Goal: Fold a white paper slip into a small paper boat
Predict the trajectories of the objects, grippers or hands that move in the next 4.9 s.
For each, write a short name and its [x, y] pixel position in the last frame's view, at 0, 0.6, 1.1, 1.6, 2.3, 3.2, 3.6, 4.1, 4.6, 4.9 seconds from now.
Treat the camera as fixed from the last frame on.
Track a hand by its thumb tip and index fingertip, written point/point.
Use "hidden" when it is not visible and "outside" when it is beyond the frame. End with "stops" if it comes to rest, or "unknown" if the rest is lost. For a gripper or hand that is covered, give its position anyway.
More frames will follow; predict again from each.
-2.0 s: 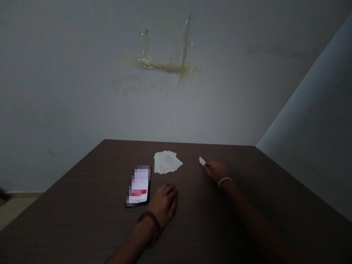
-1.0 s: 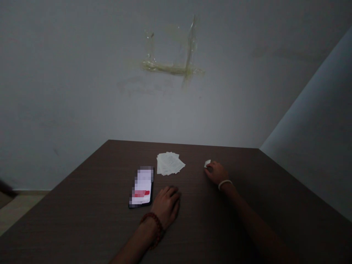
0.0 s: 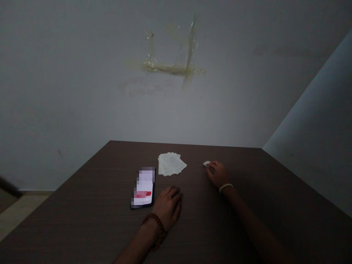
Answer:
white paper slip: hidden hidden hidden hidden hidden [184, 172] [186, 184] [185, 188] [185, 193] [184, 194]
left hand: [179, 203]/[183, 199] [178, 202]/[183, 199] [179, 203]/[183, 199] [179, 203]/[183, 199] [176, 200]/[179, 198] [172, 195]/[178, 189] [174, 196]/[178, 188] [176, 197]/[179, 197] [176, 196]/[177, 190] [176, 198]/[175, 188]
right hand: [208, 168]/[206, 166] [215, 165]/[211, 162] [215, 163]/[212, 163] [207, 165]/[204, 164] [177, 175]/[178, 170] [192, 180]/[190, 180] [199, 194]/[195, 194] [199, 200]/[196, 198] [196, 201]/[193, 202] [195, 203]/[193, 204]

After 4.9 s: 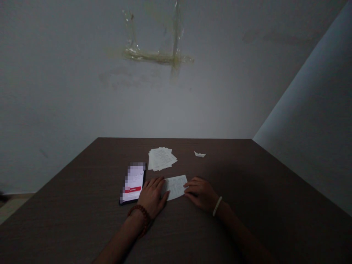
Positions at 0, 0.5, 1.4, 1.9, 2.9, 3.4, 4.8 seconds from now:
white paper slip: [175, 188] [178, 186] [181, 189] [182, 195] [178, 186] [179, 188] [179, 189]
left hand: [168, 192]/[167, 182] [170, 194]/[170, 195] [171, 195]/[174, 192] [175, 200]/[173, 179] [169, 186]/[169, 189] stops
right hand: [186, 195]/[184, 196] [191, 183]/[188, 179] [188, 186]/[187, 175] [188, 186]/[184, 176] [186, 184]/[186, 183] [187, 184]/[188, 183] [186, 187]/[186, 186]

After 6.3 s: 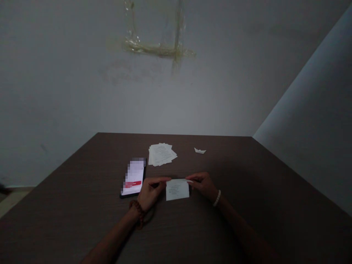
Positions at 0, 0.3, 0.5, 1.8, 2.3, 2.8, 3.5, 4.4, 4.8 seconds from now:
white paper slip: [178, 188] [177, 189] [179, 182] [171, 182] [175, 188] [180, 192] stops
left hand: [168, 181]/[172, 180] [170, 183]/[173, 182] [170, 182]/[171, 174] [166, 177]/[164, 175] [169, 181]/[168, 176] [174, 183]/[172, 180] [174, 183]/[172, 185] stops
right hand: [187, 182]/[185, 180] [186, 183]/[187, 184] [187, 177]/[191, 183] [183, 189]/[176, 183] [184, 182]/[181, 174] [179, 183]/[179, 182] [179, 183]/[179, 181] [179, 184]/[179, 182] [180, 182]/[181, 185]

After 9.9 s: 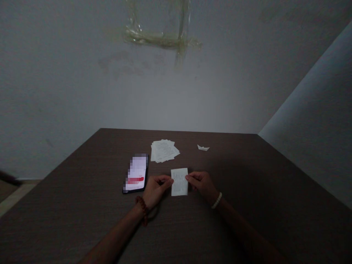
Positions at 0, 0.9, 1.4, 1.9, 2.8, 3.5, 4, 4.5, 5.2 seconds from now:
white paper slip: [179, 182] [180, 183] [178, 183] [180, 178] [179, 176] stops
left hand: [175, 180]/[176, 185] [175, 181]/[174, 184] [174, 178]/[173, 181] [176, 180]/[176, 184] [176, 180]/[175, 186] [174, 178]/[172, 186] [176, 179]/[174, 189] [175, 182]/[173, 193] [178, 183]/[178, 183]

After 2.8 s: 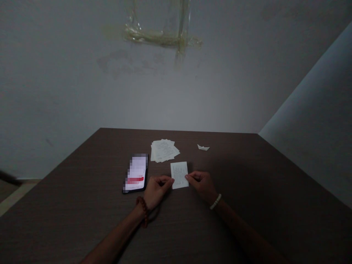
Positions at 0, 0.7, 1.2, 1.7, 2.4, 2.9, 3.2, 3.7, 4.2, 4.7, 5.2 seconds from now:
white paper slip: [179, 175] [178, 174] [178, 173] [181, 173] [179, 174] [179, 175] [179, 175] [177, 180] [175, 182] [176, 183] [182, 186]
left hand: [176, 179]/[175, 186] [174, 178]/[172, 186] [176, 179]/[173, 188] [175, 181]/[173, 193] [178, 183]/[177, 182] [177, 181]/[176, 186] [176, 181]/[175, 188] [171, 182]/[173, 188] [168, 184]/[171, 182] [167, 184]/[171, 183] [173, 183]/[175, 184]
right hand: [185, 176]/[185, 179] [184, 178]/[183, 182] [184, 176]/[183, 180] [184, 177]/[182, 179] [182, 178]/[181, 177] [181, 180]/[181, 177] [181, 180]/[181, 176] [187, 177]/[191, 164] [184, 192]/[176, 191] [183, 188]/[177, 183] [187, 175]/[186, 173]

